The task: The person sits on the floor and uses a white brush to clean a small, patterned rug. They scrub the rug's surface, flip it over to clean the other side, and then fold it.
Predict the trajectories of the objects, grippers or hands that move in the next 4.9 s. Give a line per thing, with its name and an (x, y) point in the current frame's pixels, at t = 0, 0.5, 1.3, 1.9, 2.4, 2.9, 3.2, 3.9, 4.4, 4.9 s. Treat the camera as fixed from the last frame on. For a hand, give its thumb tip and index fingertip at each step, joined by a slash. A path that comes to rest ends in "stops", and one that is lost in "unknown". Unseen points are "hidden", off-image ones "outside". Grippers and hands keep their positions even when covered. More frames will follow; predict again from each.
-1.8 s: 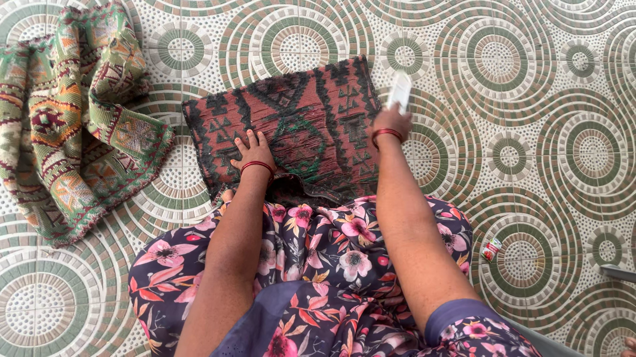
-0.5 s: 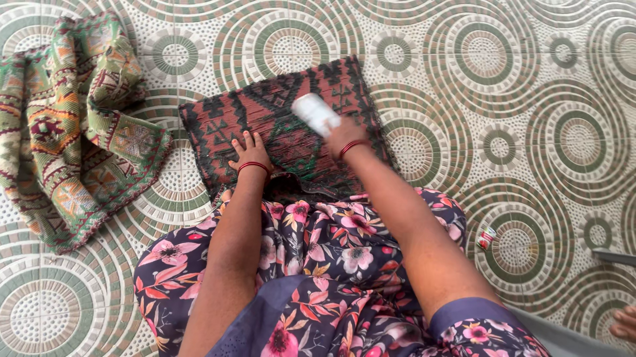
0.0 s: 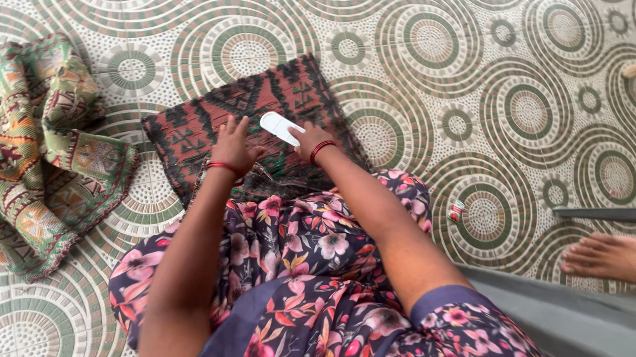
white brush: (283, 129) (313, 109) (224, 129) (227, 137) (211, 111) (125, 148) (204, 109) (224, 126) (236, 118) (179, 106)
small rug with green diamond-patterned front and red-black back: (253, 131) (273, 130) (254, 128) stops
left hand: (262, 150)/(241, 116) (251, 142)/(225, 116) (243, 136)/(218, 131) (231, 165)/(203, 134) (215, 135)/(190, 111) (149, 167)/(130, 165) (205, 137)/(196, 119) (222, 143)/(211, 129) (224, 137)/(216, 123) (177, 130)/(171, 114)
right hand: (301, 142)/(300, 123) (323, 130)/(333, 117) (249, 175)/(237, 147) (283, 163)/(286, 124) unknown

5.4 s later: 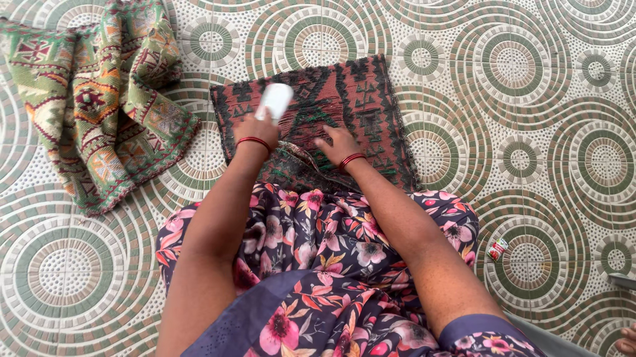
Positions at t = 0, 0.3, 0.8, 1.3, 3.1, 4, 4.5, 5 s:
white brush: (273, 104) (353, 118) (376, 141) (376, 141) (494, 136) (370, 142) (411, 120) (354, 128)
small rug with green diamond-patterned front and red-black back: (308, 127) (307, 127) (317, 135) (343, 138) (293, 120) (310, 128) (305, 122) (305, 118)
left hand: (271, 122)/(263, 108) (331, 159)/(330, 122) (309, 165)/(307, 162) (351, 115)/(347, 122) (140, 89)/(117, 90) (326, 114)/(316, 110) (325, 161)/(313, 144) (319, 166)/(309, 145)
right hand: (315, 142)/(326, 125) (342, 121)/(342, 116) (364, 144)/(365, 134) (359, 140)/(357, 129) (481, 135)/(500, 142) (368, 165)/(380, 136) (402, 138)/(413, 127) (368, 134)/(373, 135)

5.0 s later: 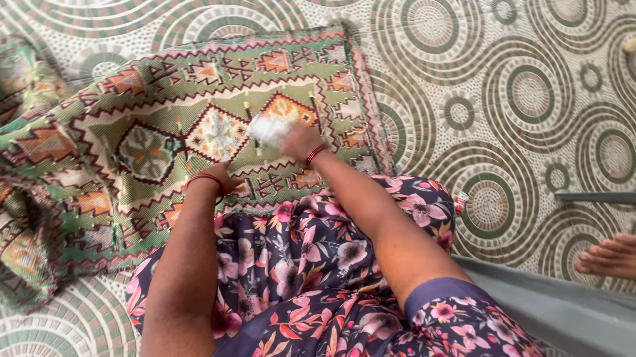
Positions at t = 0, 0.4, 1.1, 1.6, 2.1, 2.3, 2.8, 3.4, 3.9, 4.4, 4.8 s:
white brush: (270, 132) (328, 85) (329, 84) (335, 95) (222, 149) (320, 92) (219, 146) (235, 119) (377, 91) (324, 91) (251, 107)
left hand: (245, 181)/(230, 163) (242, 183)/(228, 164) (243, 184)/(228, 170) (243, 183)/(228, 172) (242, 187)/(224, 168) (242, 185)/(225, 170) (242, 186)/(227, 172) stops
right hand: (286, 134)/(293, 133) (322, 114)/(323, 103) (323, 103)/(334, 99) (329, 111)/(338, 114) (241, 149)/(244, 137) (319, 101)/(327, 109) (242, 152)/(241, 142) (256, 134)/(262, 125) (360, 97)/(372, 105) (329, 108)/(333, 111) (270, 125)/(275, 118)

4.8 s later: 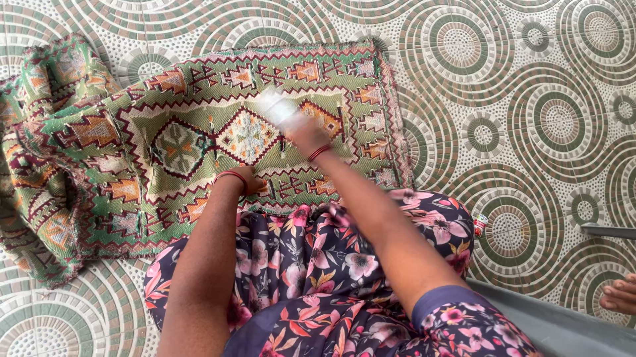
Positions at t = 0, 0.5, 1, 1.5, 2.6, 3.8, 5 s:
white brush: (279, 109) (402, 113) (308, 104) (239, 114) (273, 152) (295, 104) (379, 100)
left hand: (266, 186)/(253, 175) (266, 185)/(254, 175) (265, 185)/(252, 172) (254, 171)/(239, 156) (237, 134)/(225, 126) (230, 132)/(218, 131) (216, 127)/(208, 130)
right hand: (296, 129)/(302, 122) (380, 113)/(386, 112) (322, 122)/(326, 118) (253, 130)/(261, 119) (297, 162)/(290, 151) (307, 129)/(303, 126) (367, 111)/(375, 112)

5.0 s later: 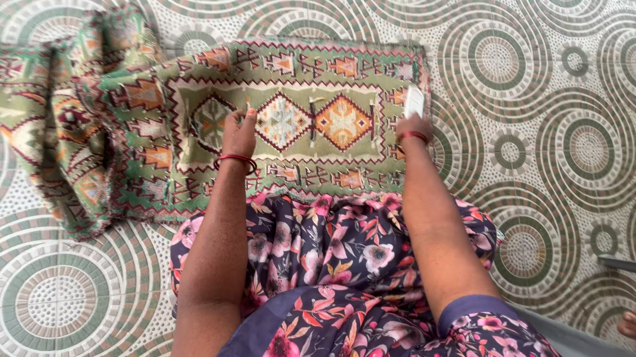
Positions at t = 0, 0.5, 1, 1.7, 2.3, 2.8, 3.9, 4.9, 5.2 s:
white brush: (413, 104) (365, 103) (310, 117) (295, 119) (349, 90) (430, 109) (277, 129) (340, 102) (344, 103)
left hand: (252, 111)/(242, 113) (255, 112)/(243, 112) (261, 113)/(248, 112) stops
right hand: (400, 114)/(407, 116) (368, 130)/(375, 118) (332, 136)/(330, 117) (320, 132)/(317, 123) (348, 118)/(357, 114) (405, 120)/(413, 125) (299, 143)/(300, 130) (332, 131)/(345, 114) (342, 132)/(354, 108)

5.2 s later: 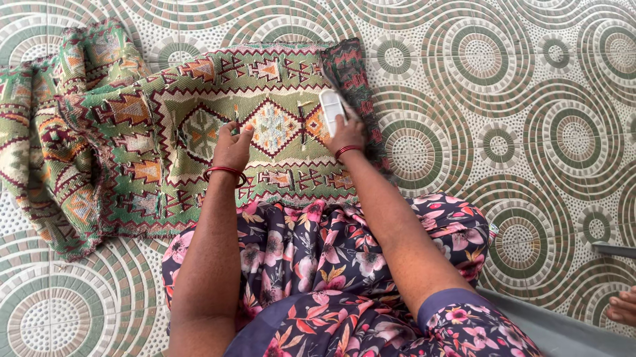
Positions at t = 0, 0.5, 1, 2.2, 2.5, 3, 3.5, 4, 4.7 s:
white brush: (333, 112) (474, 73) (294, 136) (411, 116) (291, 128) (399, 99) (398, 104) (272, 131) (258, 135)
small rug with green diamond-patterned front and red-black back: (266, 132) (266, 134) (271, 133) (276, 132) (274, 128) (278, 124) (277, 122) (275, 125) (268, 127)
right hand: (332, 141)/(343, 117) (453, 98)/(472, 85) (314, 152)/(309, 137) (384, 134)/(401, 131) (311, 146)/(311, 131) (373, 112)/(384, 115) (394, 119)/(398, 124) (291, 144)/(295, 135) (282, 147)/(282, 140)

